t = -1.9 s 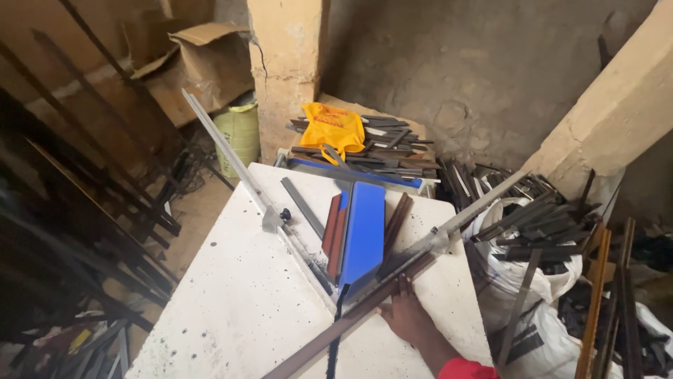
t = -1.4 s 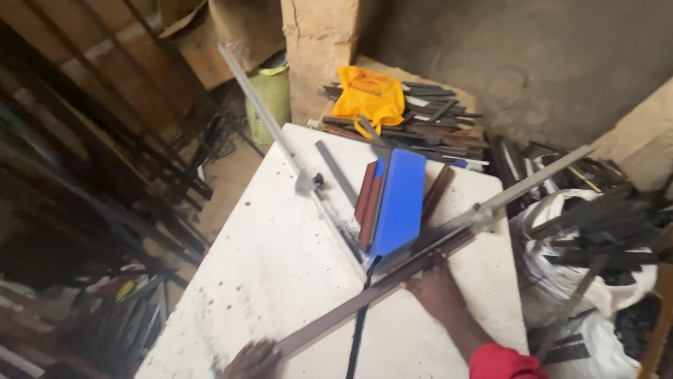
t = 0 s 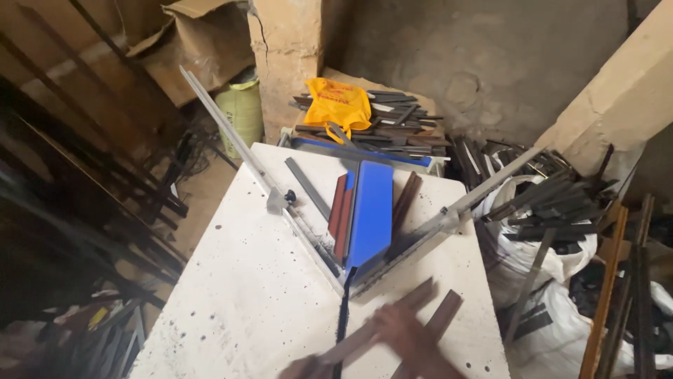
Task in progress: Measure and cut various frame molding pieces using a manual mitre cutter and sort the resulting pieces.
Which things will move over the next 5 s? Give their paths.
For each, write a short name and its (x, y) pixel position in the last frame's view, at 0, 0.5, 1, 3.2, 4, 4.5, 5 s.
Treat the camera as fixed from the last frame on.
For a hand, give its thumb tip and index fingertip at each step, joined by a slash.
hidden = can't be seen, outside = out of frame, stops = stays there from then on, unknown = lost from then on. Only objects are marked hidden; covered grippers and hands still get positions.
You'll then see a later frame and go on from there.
long brown molding strip: (357, 339) (354, 297) (336, 319) (338, 323) (294, 366) (347, 331) (339, 337)
short brown molding piece: (433, 332) (433, 332) (433, 332) (433, 332) (457, 354) (457, 377) (457, 377)
short brown molding piece: hidden hidden hidden (439, 365) (446, 343) (442, 366) (442, 366)
right hand: (377, 332)/(374, 321) (392, 286)/(391, 279) (383, 290)/(400, 266) (392, 294)/(407, 279) (391, 367)/(401, 339) (381, 331)/(395, 304) (388, 314)/(413, 279)

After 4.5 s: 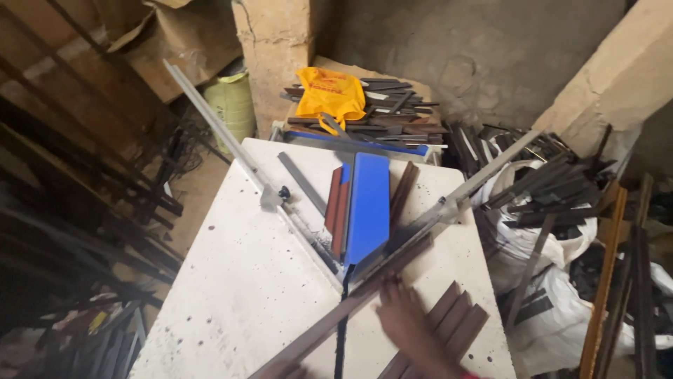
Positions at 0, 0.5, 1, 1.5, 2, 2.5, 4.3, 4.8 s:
long brown molding strip: (342, 311) (333, 317) (310, 320) (297, 351) (342, 308) (343, 312) (343, 305) (324, 320)
short brown molding piece: (461, 339) (461, 339) (461, 339) (452, 338) (510, 371) stops
short brown molding piece: (447, 326) (447, 326) (447, 326) (437, 326) (486, 351) stops
short brown molding piece: (423, 328) (423, 328) (423, 328) (420, 323) (447, 357) stops
short brown molding piece: hidden hidden hidden (385, 341) outside stops
white sliding mitre cutter table: (321, 274) (319, 269) (318, 258) (319, 267) stops
right hand: (375, 308)/(387, 280) (381, 290)/(404, 255) (377, 275)/(400, 245) (386, 352)/(393, 311) (370, 308)/(387, 277) (383, 293)/(409, 255) (383, 287)/(395, 261) (378, 276)/(403, 249)

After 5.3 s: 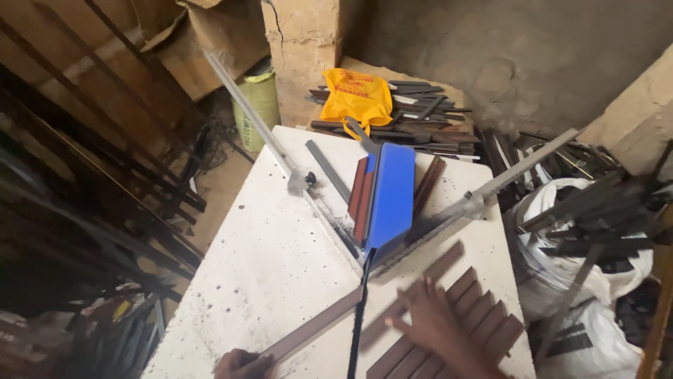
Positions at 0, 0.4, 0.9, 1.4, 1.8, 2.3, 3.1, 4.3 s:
long brown molding strip: (300, 335) (368, 313) (357, 311) (329, 318) (283, 348) (379, 321) (408, 272) (409, 319)
short brown molding piece: (410, 298) (442, 321) (442, 321) (442, 321) (442, 321) (442, 321) (442, 321) hidden
short brown molding piece: hidden hidden hidden hidden (411, 260) (421, 325) stops
left hand: (267, 366)/(268, 356) (344, 320)/(343, 313) (279, 372)/(277, 364) (277, 372)/(280, 353) (280, 363)/(279, 348) (342, 314)/(344, 301) (256, 365)/(256, 348) (262, 346)/(258, 333)
right hand: (388, 322)/(399, 288) (356, 350)/(372, 315) (397, 302)/(411, 276) (392, 282)/(410, 262) (386, 288)/(401, 262) (357, 359)/(368, 331) (396, 292)/(413, 266) (456, 279)/(442, 272)

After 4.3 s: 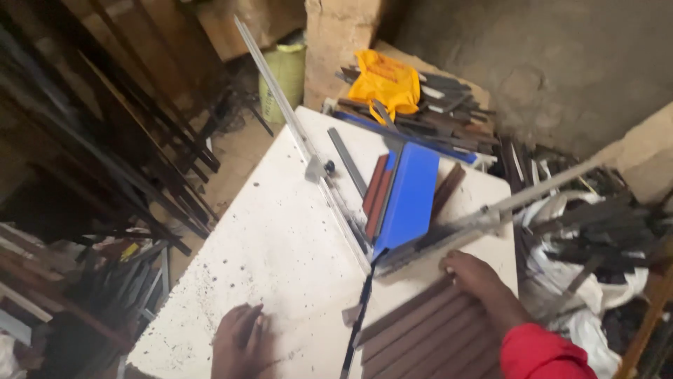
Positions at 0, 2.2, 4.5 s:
long brown molding strip: (405, 311) (312, 257) (77, 364)
short brown molding piece: (420, 316) (420, 316) (304, 249)
white sliding mitre cutter table: (345, 251) (333, 259) (328, 257)
left hand: (260, 320)/(256, 307) (340, 254)/(327, 214) (337, 268)/(329, 227)
right hand: (455, 277)/(443, 268) (479, 358)/(471, 335) (456, 326)/(443, 296)

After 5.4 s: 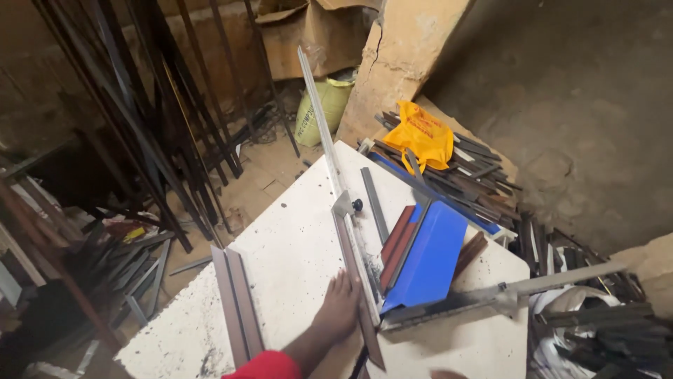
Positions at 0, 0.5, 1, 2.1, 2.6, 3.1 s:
short brown molding piece: hidden hidden hidden (353, 292) (359, 266) (362, 258)
short brown molding piece: (357, 290) (362, 265) (359, 250) (255, 280) stops
white sliding mitre cutter table: (347, 305) (349, 279) (350, 270) (342, 303) (349, 280) (353, 276)
left hand: (357, 306)/(355, 277) (362, 302)/(355, 246) (356, 286)/(356, 241) (349, 287)/(349, 262) (359, 290)/(351, 232) (360, 278)/(356, 236)

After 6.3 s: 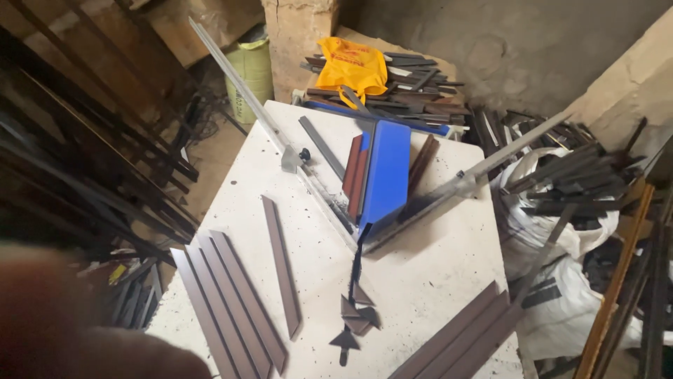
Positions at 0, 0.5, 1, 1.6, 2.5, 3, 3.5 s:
short brown molding piece: (465, 339) (465, 339) (465, 339) (465, 339) (465, 339) (465, 339) (433, 352)
short brown molding piece: (447, 332) (447, 332) (447, 332) (444, 337) (336, 249) (335, 229) (328, 213)
short brown molding piece: (281, 265) (281, 265) (281, 265) (290, 260) (207, 278) stops
white sliding mitre cutter table: (331, 234) (331, 234) (331, 234) (331, 234) (331, 234) (322, 244) (322, 235)

